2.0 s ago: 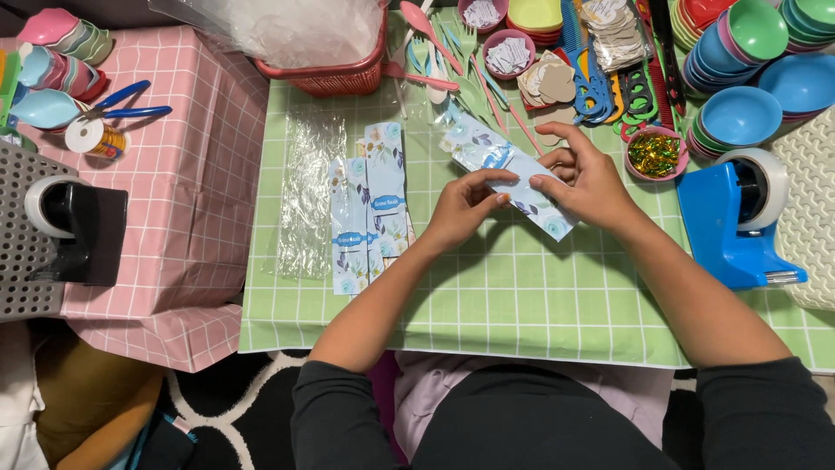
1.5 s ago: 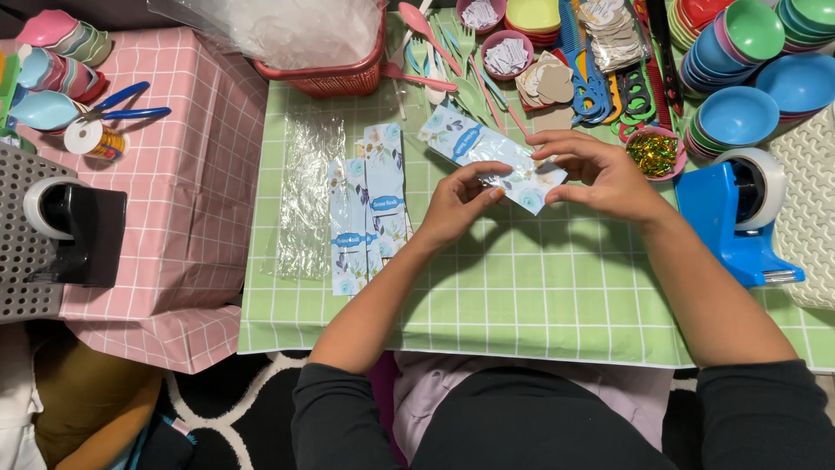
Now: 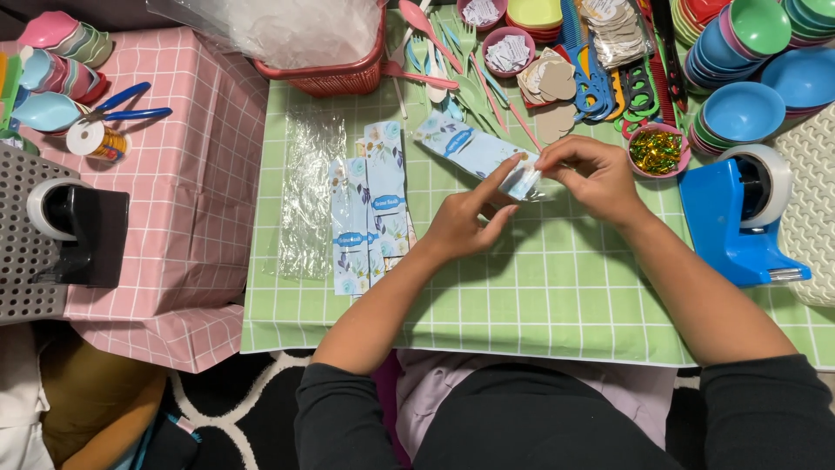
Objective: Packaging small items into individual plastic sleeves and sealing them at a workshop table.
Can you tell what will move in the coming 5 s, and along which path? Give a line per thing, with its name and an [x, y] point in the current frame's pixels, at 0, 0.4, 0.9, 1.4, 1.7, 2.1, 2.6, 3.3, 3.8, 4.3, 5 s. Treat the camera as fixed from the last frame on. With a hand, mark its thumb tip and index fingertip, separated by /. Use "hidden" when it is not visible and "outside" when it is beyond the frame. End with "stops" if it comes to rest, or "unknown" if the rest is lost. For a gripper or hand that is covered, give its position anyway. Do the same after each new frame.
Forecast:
clear sleeve with blue floral card: [478, 155] [533, 232] [507, 216] [511, 211] [507, 243] [468, 201] [443, 194] [452, 210] [455, 216] stops
green plastic spoon: hidden [485, 117] [485, 117] [485, 117] [485, 117] [485, 117] [481, 123] [519, 65] [480, 42] [534, 12] [526, 43]
left hand: [507, 208]/[515, 160] [505, 201]/[502, 149] [499, 193]/[480, 132] [504, 193]/[492, 138] [495, 181]/[503, 156] [438, 152]/[442, 132] [410, 146]/[388, 111] [446, 147]/[437, 118] [456, 153]/[417, 109] [455, 152]/[428, 113] [457, 157]/[435, 118]
right hand: [539, 169]/[543, 168] [603, 164]/[604, 165] [558, 142]/[554, 126] [530, 166]/[538, 133] [512, 180]/[512, 160] [520, 175]/[515, 161] [505, 164]/[506, 153] [527, 99]/[524, 75] [470, 86]/[469, 79] [506, 43]/[499, 66] [514, 35]/[512, 30]

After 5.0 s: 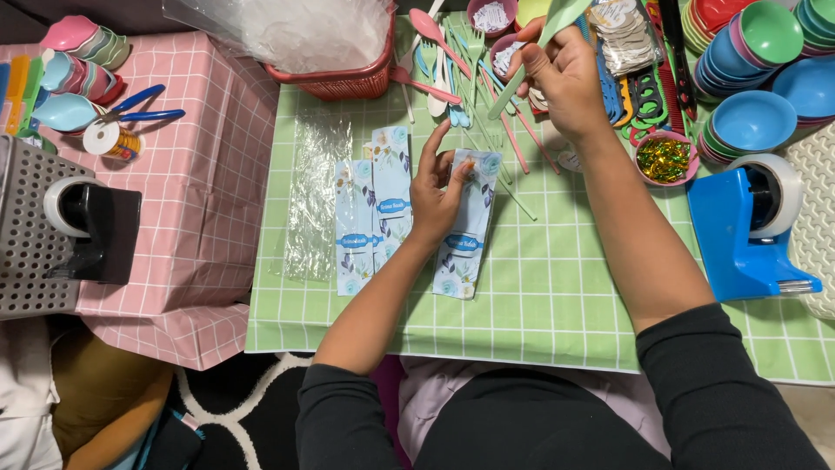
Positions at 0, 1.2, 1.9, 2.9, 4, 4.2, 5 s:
clear sleeve with blue floral card: [467, 223] [460, 219] [493, 143] [488, 131] [494, 140] [493, 137] [400, 106]
green plastic spoon: [538, 52] [475, 150] [531, 97] [502, 101] [505, 117] [503, 121] [404, 101]
left hand: [466, 163]/[445, 125] [457, 156]/[431, 120] [480, 191]/[469, 124] [474, 183]/[463, 130] [489, 193]/[475, 133] [485, 189]/[474, 133] [425, 150]/[409, 137]
right hand: [525, 44]/[524, 39] [472, 114]/[463, 103] [572, 25]/[564, 22] [528, 58]/[533, 45] [518, 64]/[537, 65] [520, 61]/[539, 67] [493, 127]/[476, 122]

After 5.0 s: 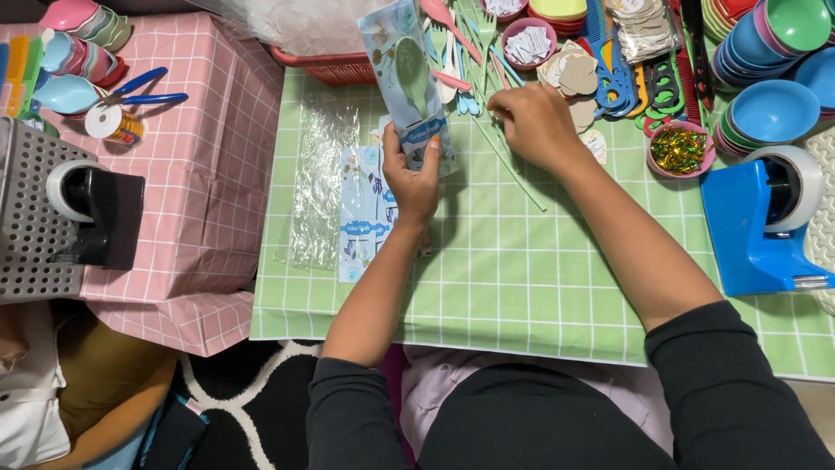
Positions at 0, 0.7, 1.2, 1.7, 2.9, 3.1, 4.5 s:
clear sleeve with blue floral card: [410, 91] [428, 93] [427, 93] [425, 94] [428, 95] [428, 96] [518, 122]
green plastic spoon: [415, 86] [435, 92] [433, 91] [431, 91] [435, 93] [436, 92] [525, 119]
green plastic fork: hidden hidden hidden hidden [486, 116] [486, 116] [596, 45]
pair of pink chopsticks: [505, 76] [505, 76] [505, 73] [515, 76] [567, 123] stops
left hand: [434, 138]/[418, 124] [436, 150]/[429, 121] [434, 149]/[425, 119] [433, 148]/[424, 118] [436, 154]/[425, 116] [436, 153]/[425, 114] [474, 176]/[487, 136]
right hand: [504, 115]/[487, 109] [525, 133]/[496, 125] [518, 109]/[523, 96] [526, 114]/[539, 93] [501, 144]/[502, 139] [520, 138]/[512, 131] [626, 4]/outside

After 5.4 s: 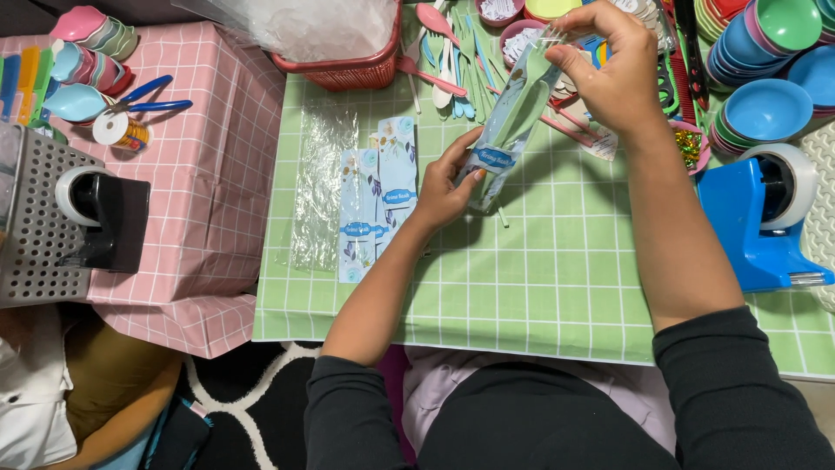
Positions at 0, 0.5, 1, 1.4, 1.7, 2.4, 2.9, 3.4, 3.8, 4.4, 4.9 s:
left hand: [481, 172]/[484, 130] [483, 171]/[485, 129] [474, 162]/[478, 126] [472, 161]/[477, 128] [474, 160]/[478, 141] [475, 161]/[478, 157] [466, 153]/[469, 143] [469, 156]/[470, 139] [468, 154]/[475, 138] [472, 154]/[476, 138] [482, 165]/[477, 136]
right hand: [549, 45]/[560, 30] [561, 41]/[567, 28] [559, 37]/[570, 33] [557, 56]/[582, 30] [556, 52]/[568, 39] [553, 40]/[569, 30] [559, 36]/[577, 36] [555, 58]/[562, 50] [552, 46]/[560, 42] [562, 37]/[561, 43] [553, 38]/[578, 36]

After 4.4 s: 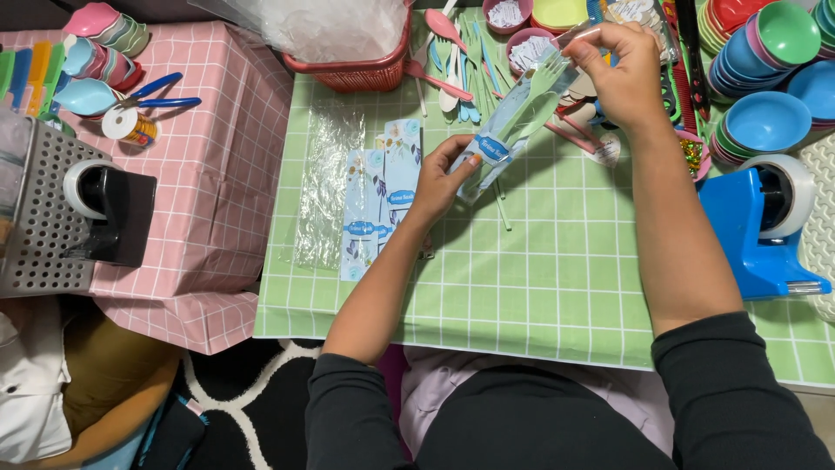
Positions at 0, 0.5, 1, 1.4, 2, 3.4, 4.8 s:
clear sleeve with blue floral card: [515, 123] [517, 123] [508, 125] [507, 129] [514, 127] [432, 94] [458, 104]
green plastic spoon: [528, 121] [530, 123] [520, 124] [515, 126] [521, 124] [440, 90] [465, 101]
green plastic fork: [532, 95] [532, 99] [528, 102] [519, 110] [525, 110] [429, 99] [454, 105]
green plastic chopstick: [501, 205] [501, 205] [501, 205] [501, 205] [501, 205] [501, 205] [587, 83]
green plastic chopstick: hidden hidden hidden hidden hidden [509, 158] [583, 84]
left hand: [478, 157]/[482, 141] [487, 168]/[483, 140] [482, 167]/[479, 138] [480, 159]/[482, 144] [484, 165]/[485, 147] [430, 139]/[430, 127] [449, 145]/[449, 135]
right hand: [569, 45]/[569, 51] [561, 46]/[585, 45] [552, 71]/[559, 55] [540, 71]/[549, 70] [556, 57]/[566, 60] [549, 170]/[544, 166] [606, 101]/[598, 103]

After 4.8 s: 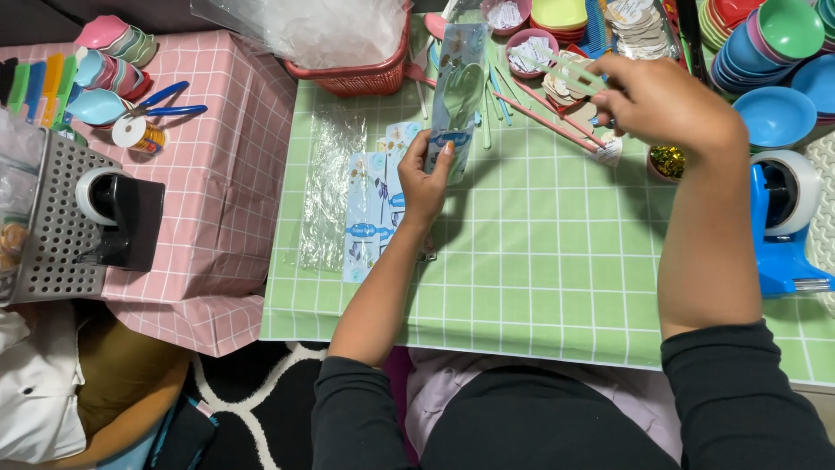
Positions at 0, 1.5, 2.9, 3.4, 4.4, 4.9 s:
clear sleeve with blue floral card: [458, 103] [506, 138] [517, 132] [516, 134] [458, 105] [459, 107]
green plastic spoon: [465, 101] [513, 136] [529, 129] [529, 130] [466, 101] [467, 103]
green plastic fork: [454, 104] [504, 134] [519, 128] [519, 129] [458, 103] [459, 105]
green plastic chopstick: [574, 77] [714, 91] [546, 84] [535, 95] [451, 90] [453, 90]
green plastic chopstick: [582, 81] [669, 15] [610, 118] [611, 130] [538, 100] [559, 37]
left hand: [449, 145]/[449, 135] [478, 169]/[483, 157] [487, 172]/[485, 141] [486, 172]/[485, 142] [452, 142]/[445, 131] [451, 144]/[445, 130]
right hand: [605, 97]/[598, 99] outside/[823, 10] [582, 22]/[599, 20] [569, 38]/[581, 39] [529, 89]/[528, 68] [567, 62]/outside

